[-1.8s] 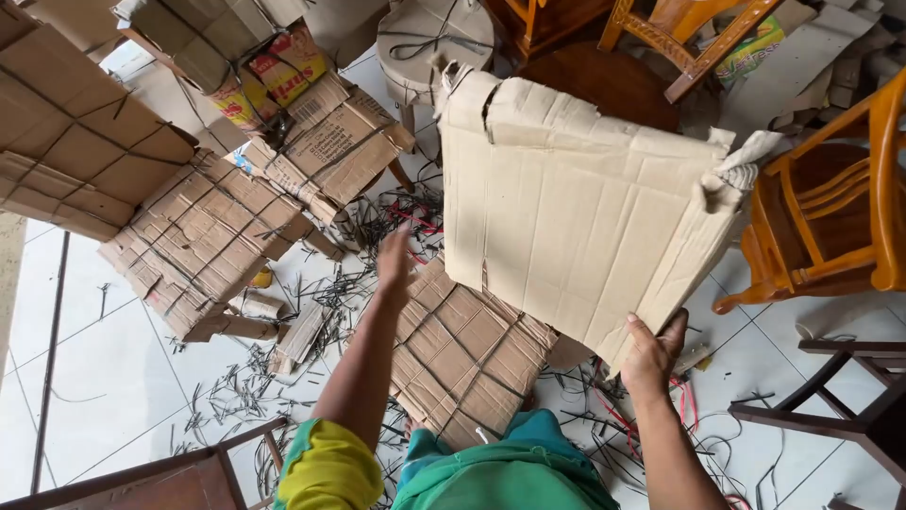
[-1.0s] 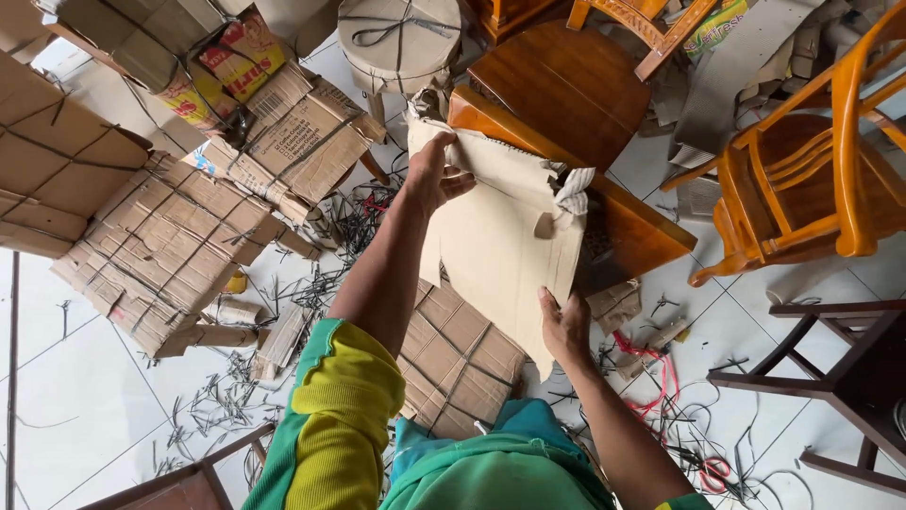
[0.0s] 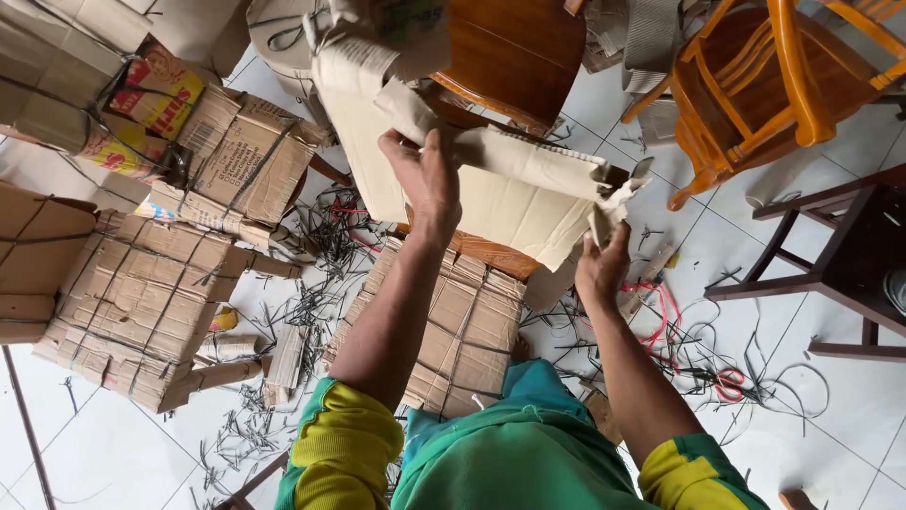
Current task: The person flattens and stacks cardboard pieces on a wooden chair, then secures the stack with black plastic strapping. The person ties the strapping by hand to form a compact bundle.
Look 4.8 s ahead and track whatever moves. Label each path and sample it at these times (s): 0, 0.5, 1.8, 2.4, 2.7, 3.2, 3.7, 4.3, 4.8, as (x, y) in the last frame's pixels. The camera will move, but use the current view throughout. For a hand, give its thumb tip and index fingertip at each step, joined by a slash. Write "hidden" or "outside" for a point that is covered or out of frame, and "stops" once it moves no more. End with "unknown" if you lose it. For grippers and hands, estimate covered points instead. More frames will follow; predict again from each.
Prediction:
torn beige cardboard sheet with green print: (474, 177) (471, 182) (471, 195) (475, 197) (489, 213) (528, 196) (552, 202) (545, 215) (534, 211)
left hand: (437, 137)/(410, 129) (439, 129)/(418, 135) (418, 65)/(411, 91) (470, 85)/(461, 89) (513, 148)/(505, 139) (640, 117)/(584, 151) (575, 183)/(586, 149) (574, 175)/(613, 141) (571, 178)/(618, 141)
right hand: (592, 234)/(606, 226) (561, 220)/(602, 207) (558, 244)/(567, 256) (551, 259)/(560, 231) (563, 239)/(566, 209) (577, 219)/(579, 206) (556, 238)/(577, 212) (540, 233)/(562, 226) (598, 309)/(629, 290)

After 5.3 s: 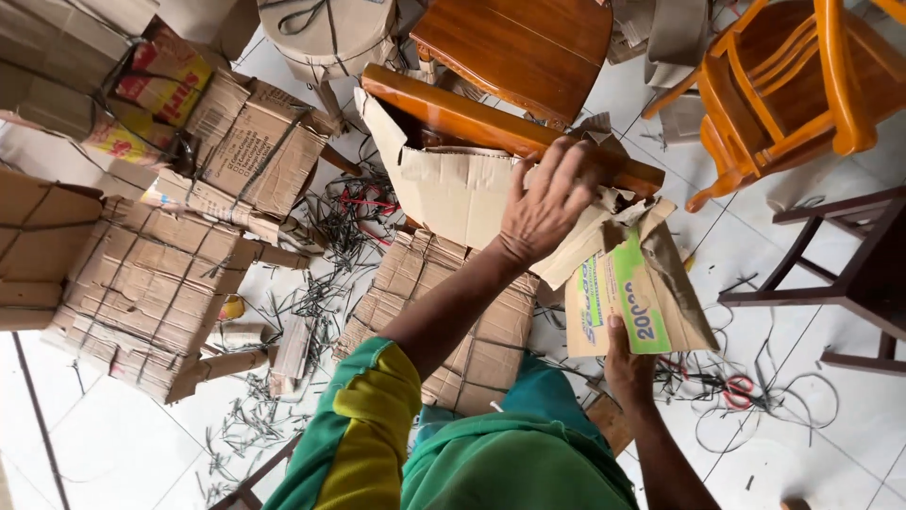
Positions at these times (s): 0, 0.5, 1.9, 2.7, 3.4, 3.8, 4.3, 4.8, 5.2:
torn beige cardboard sheet with green print: (517, 213) (548, 239) (585, 216) (499, 184) (494, 177) (511, 174) (517, 178) (531, 186) (539, 181)
left hand: (588, 190)/(593, 171) (588, 199)/(549, 173) (639, 190)/(606, 182) (633, 176)/(607, 163) (384, 148)/(399, 159) (459, 152)/(428, 146) (577, 227)/(566, 204) (607, 242)/(586, 232) (615, 227)/(585, 213)
right hand: (595, 322)/(610, 307) (610, 323)/(617, 324) (749, 283)/(718, 306) (528, 289)/(541, 305) (512, 239)/(515, 257) (520, 285)/(515, 266) (570, 335)/(571, 319) (652, 343)/(649, 345) (718, 313)/(712, 330)

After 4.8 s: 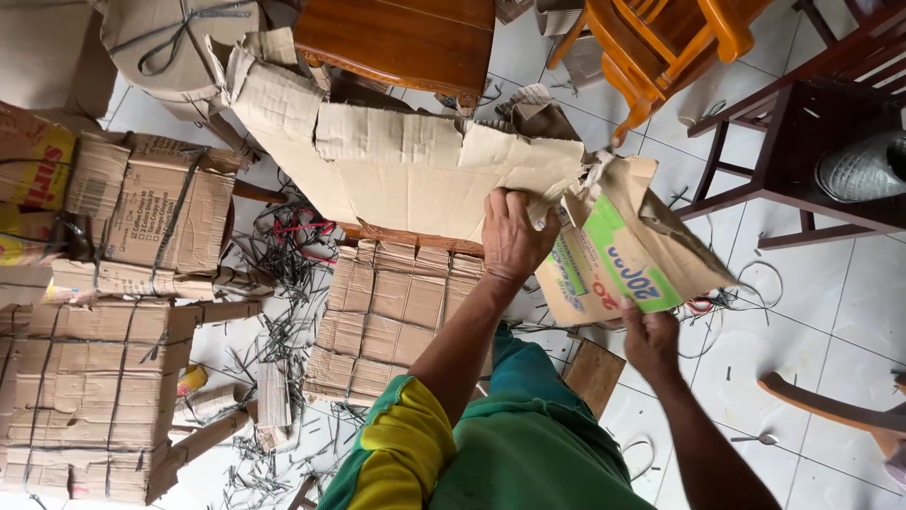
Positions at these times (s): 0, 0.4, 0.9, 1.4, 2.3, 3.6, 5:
torn beige cardboard sheet with green print: (460, 177) (467, 168) (478, 148) (451, 179) (446, 185) (436, 179) (437, 170)
left hand: (549, 212)/(526, 208) (553, 194)/(521, 189) (545, 167)/(532, 167) (540, 210)/(537, 211) (470, 180)/(470, 162) (418, 106)/(425, 70) (455, 177)/(438, 114)
right hand: (616, 300)/(615, 301) (668, 251)/(667, 268) (676, 223)/(681, 227) (579, 329)/(587, 333) (433, 231)/(439, 237) (512, 184)/(519, 184) (512, 189)/(547, 162)

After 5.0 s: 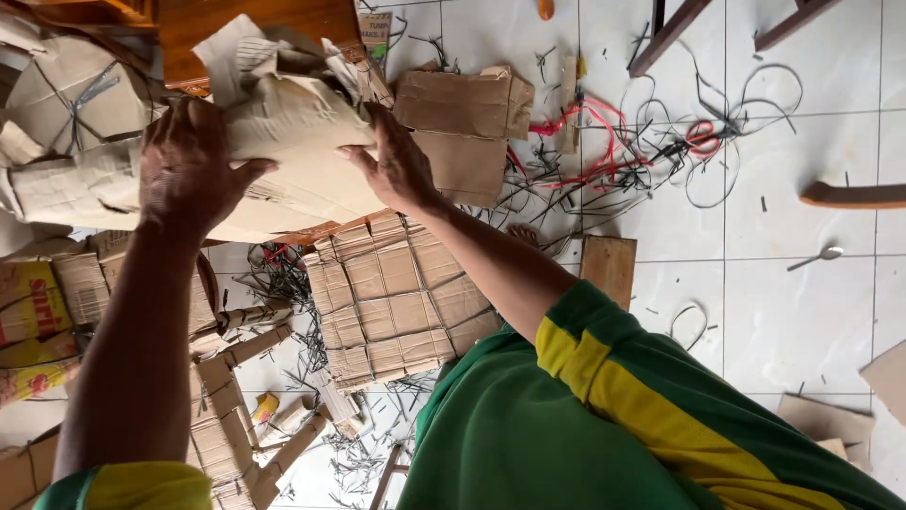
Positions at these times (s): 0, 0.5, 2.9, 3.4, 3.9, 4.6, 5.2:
torn beige cardboard sheet with green print: (248, 170) (301, 150) hidden hidden (240, 186) (255, 197) (233, 199)
black plastic strap: hidden hidden (509, 188) (662, 110) hidden hidden hidden
right hand: (343, 148)/(359, 104) (407, 196)/(412, 151) (518, 186)/(513, 191) (681, 72)/(684, 89) (774, 164)/(768, 174) (389, 166)/(393, 116) (316, 158)/(343, 135)

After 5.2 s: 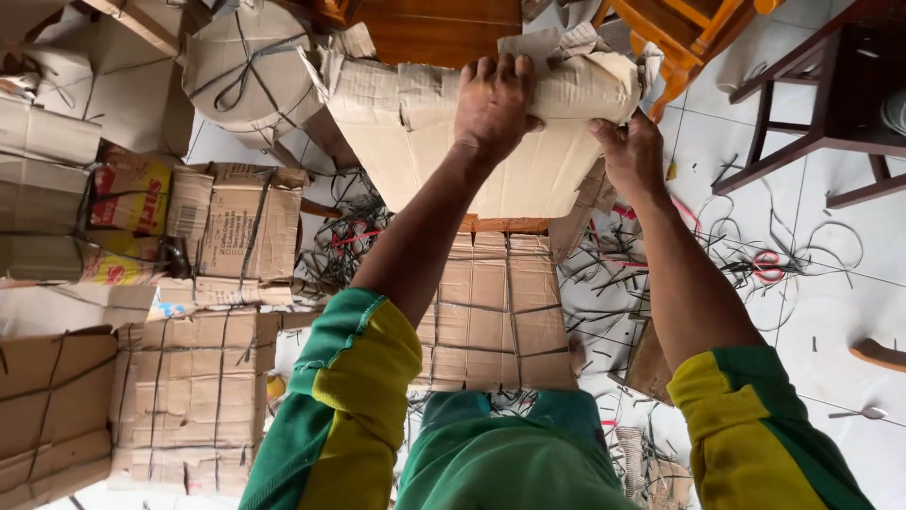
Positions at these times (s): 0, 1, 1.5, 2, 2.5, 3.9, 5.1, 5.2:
torn beige cardboard sheet with green print: (474, 139) (490, 142) (474, 133) (478, 136) (484, 129) (445, 97) (451, 92) (451, 92)
black plastic strap: hidden hidden hidden (601, 134) (597, 151) (515, 139) outside outside
left hand: (542, 129)/(521, 63) (530, 125)/(523, 70) (534, 125)/(528, 61) (530, 124)/(529, 64) (508, 110)/(515, 77) (510, 120)/(517, 27) outside outside
right hand: (592, 120)/(600, 115) (595, 123)/(604, 116) (585, 119)/(592, 126) (580, 116)/(589, 120) (594, 127)/(592, 138) (544, 126)/(536, 124) (719, 0)/(701, 34) (717, 6)/(699, 31)

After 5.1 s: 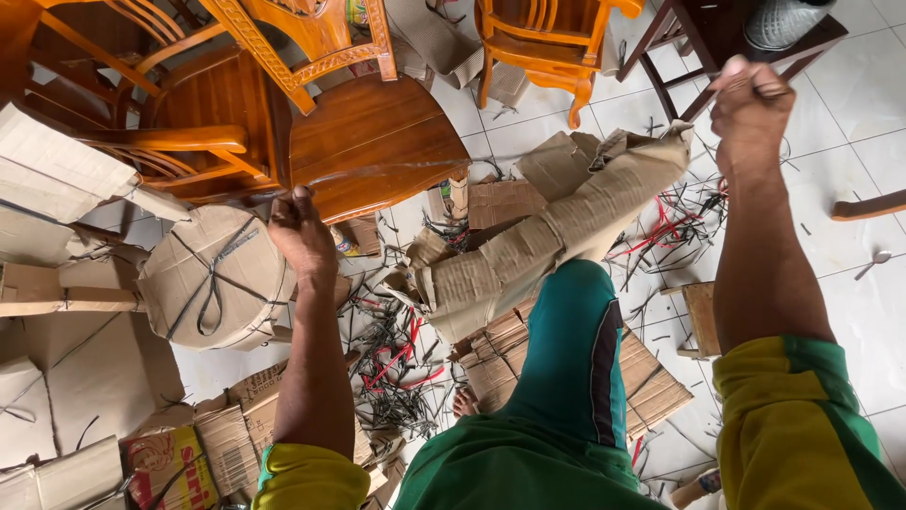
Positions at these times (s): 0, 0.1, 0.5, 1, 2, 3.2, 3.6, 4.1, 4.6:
black plastic strap: (503, 147) (499, 141) (384, 295) (444, 368) (450, 342) (431, 353) (439, 344) (449, 337) (449, 338)
left hand: (297, 189)/(305, 201) (300, 194)/(306, 200) (365, 285)/(372, 290) (430, 369)/(442, 378) (437, 340)/(444, 347) (405, 370)/(413, 375) (436, 353)/(447, 357) (439, 338)/(441, 348) (442, 344)/(444, 340)
right hand: (732, 60)/(726, 89) (720, 61)/(718, 86) (663, 180)/(656, 179) (650, 257)/(633, 259) (472, 373)/(453, 366) (443, 343)/(434, 358) (438, 344)/(432, 361) (456, 338)/(450, 347) (451, 334)/(450, 344)

